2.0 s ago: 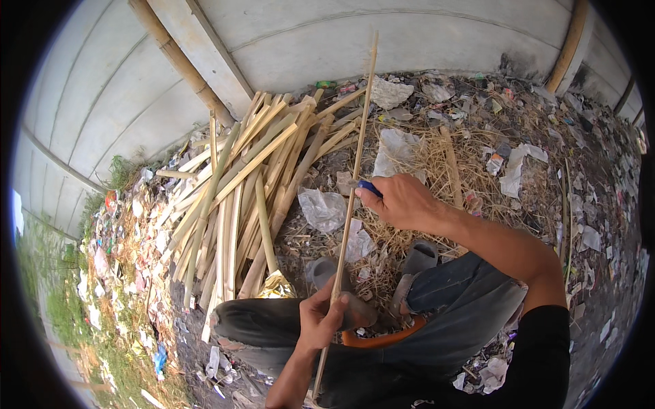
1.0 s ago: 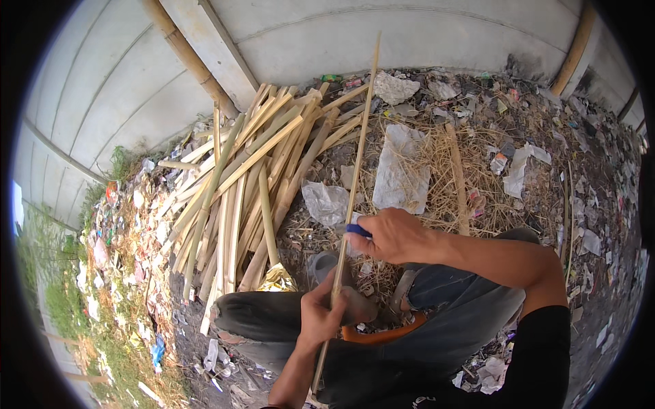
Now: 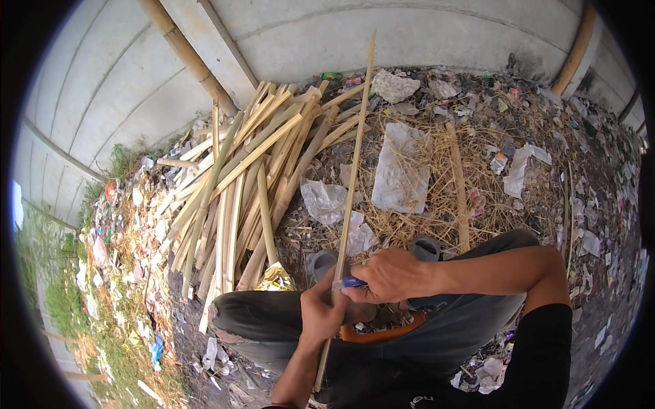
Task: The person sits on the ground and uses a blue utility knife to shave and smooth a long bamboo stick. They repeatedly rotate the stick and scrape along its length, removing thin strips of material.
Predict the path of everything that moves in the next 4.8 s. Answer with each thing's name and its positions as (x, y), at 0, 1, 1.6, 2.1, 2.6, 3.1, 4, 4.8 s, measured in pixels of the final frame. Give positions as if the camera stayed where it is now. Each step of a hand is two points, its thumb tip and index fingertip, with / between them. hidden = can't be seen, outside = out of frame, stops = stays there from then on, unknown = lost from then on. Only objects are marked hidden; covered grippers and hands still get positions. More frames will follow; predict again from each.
long bamboo stick: (347, 215) (365, 223) (355, 202) (347, 207) (352, 203) (347, 223) (367, 233) (377, 227)
blue utility knife: (353, 282) (441, 110) (367, 211) (355, 248) (364, 217) (373, 181) (420, 112) (451, 98)
left hand: (347, 288)/(339, 267) (341, 331)/(338, 306) (344, 302)/(339, 273) (341, 272)/(340, 253) (342, 282)/(335, 257) (334, 291)/(325, 269) (340, 315)/(336, 292) (335, 327)/(340, 306)
right hand: (347, 278)/(374, 265) (436, 98)/(440, 122) (343, 239)/(356, 225) (348, 256)/(369, 245) (357, 226)/(376, 221) (358, 200)/(380, 201) (412, 110)/(424, 129) (428, 92)/(432, 106)

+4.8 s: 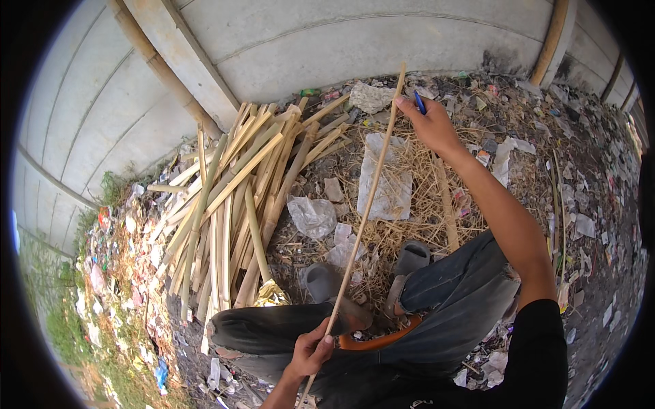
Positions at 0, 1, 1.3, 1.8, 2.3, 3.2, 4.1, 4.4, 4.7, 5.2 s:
long bamboo stick: (359, 237) (374, 240) (357, 250) (334, 273) (326, 278) (333, 284) (320, 281) (326, 286) stops
blue utility knife: (421, 104) (436, 102) (403, 124) (388, 143) (347, 210) (372, 152) (360, 175) (377, 137) (368, 176) (382, 156)
left hand: (330, 337)/(333, 317) (329, 340)/(342, 325) (343, 320)/(346, 295) (344, 265)/(337, 235) (337, 263)/(329, 237) (336, 283)/(335, 257) (327, 269)/(333, 257) (330, 275)/(335, 260) (333, 277)/(336, 260) (335, 278)/(340, 261)
right hand: (397, 101)/(403, 114) (409, 93)/(420, 113) (381, 125)/(392, 146) (364, 149)/(376, 161) (340, 218)/(362, 208) (361, 162)/(382, 169) (350, 186)/(371, 182) (362, 148)/(383, 153) (351, 185)/(360, 172) (364, 164)/(377, 157)

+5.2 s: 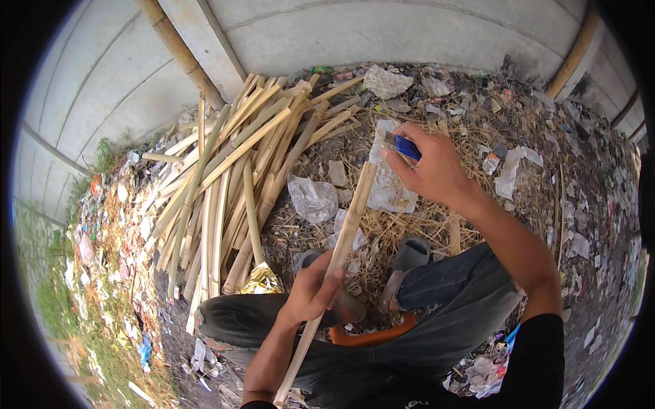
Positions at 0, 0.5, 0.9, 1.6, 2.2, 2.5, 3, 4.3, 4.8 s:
long bamboo stick: (330, 278) (323, 287) (331, 278) (330, 290) (323, 294) (320, 294) (318, 293) (323, 294) (326, 296)
blue utility knife: (406, 147) (376, 173) (407, 154) (388, 180) (365, 180) (363, 202) (357, 193) (374, 187) (361, 211)
left hand: (339, 273)/(344, 253) (336, 273)/(340, 254) (337, 278)/(345, 257) (341, 266)/(351, 242) (338, 263)/(339, 238) (331, 259)/(332, 236) (330, 257)/(326, 233) (341, 265)/(326, 234) (341, 265)/(326, 234)
right hand: (387, 153)/(400, 147) (372, 176)/(393, 178) (384, 159)/(394, 153) (364, 187)/(368, 185) (357, 193)/(375, 191) (355, 213)/(376, 206) (347, 214)/(369, 205) (356, 194)/(371, 191) (341, 220)/(350, 230)

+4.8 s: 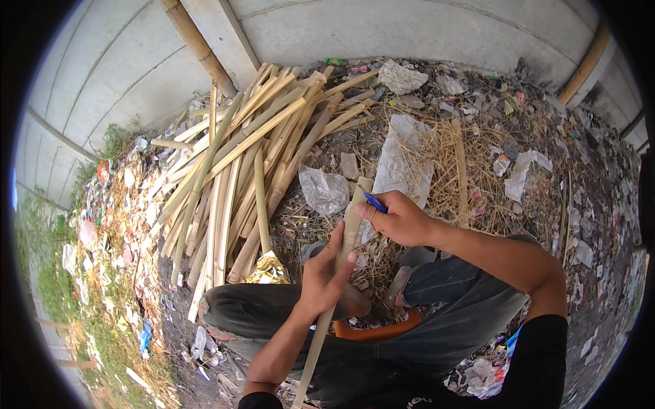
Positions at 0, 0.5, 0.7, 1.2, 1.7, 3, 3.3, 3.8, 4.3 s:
long bamboo stick: (336, 288) (337, 284) (360, 253) (367, 225) (387, 198) (375, 175) (367, 172) stops
blue utility knife: (376, 203) (381, 194) (424, 138) (404, 163) (422, 146) (399, 168) (389, 157) (373, 191) (371, 197)
left hand: (352, 257)/(338, 226) (355, 259)/(341, 227) (363, 269)/(358, 240) (361, 263)/(360, 241) (370, 279)/(365, 246) (352, 257)/(348, 234) (346, 255)/(339, 236) (348, 252)/(340, 232) (342, 249)/(347, 227)
right hand: (356, 212)/(363, 223) (360, 209)/(367, 211) (398, 132)/(402, 140) (378, 172)/(386, 180) (403, 132)/(396, 153) (390, 169)/(405, 175) (379, 166)/(396, 171) (370, 194)/(385, 194) (367, 194)/(384, 198)

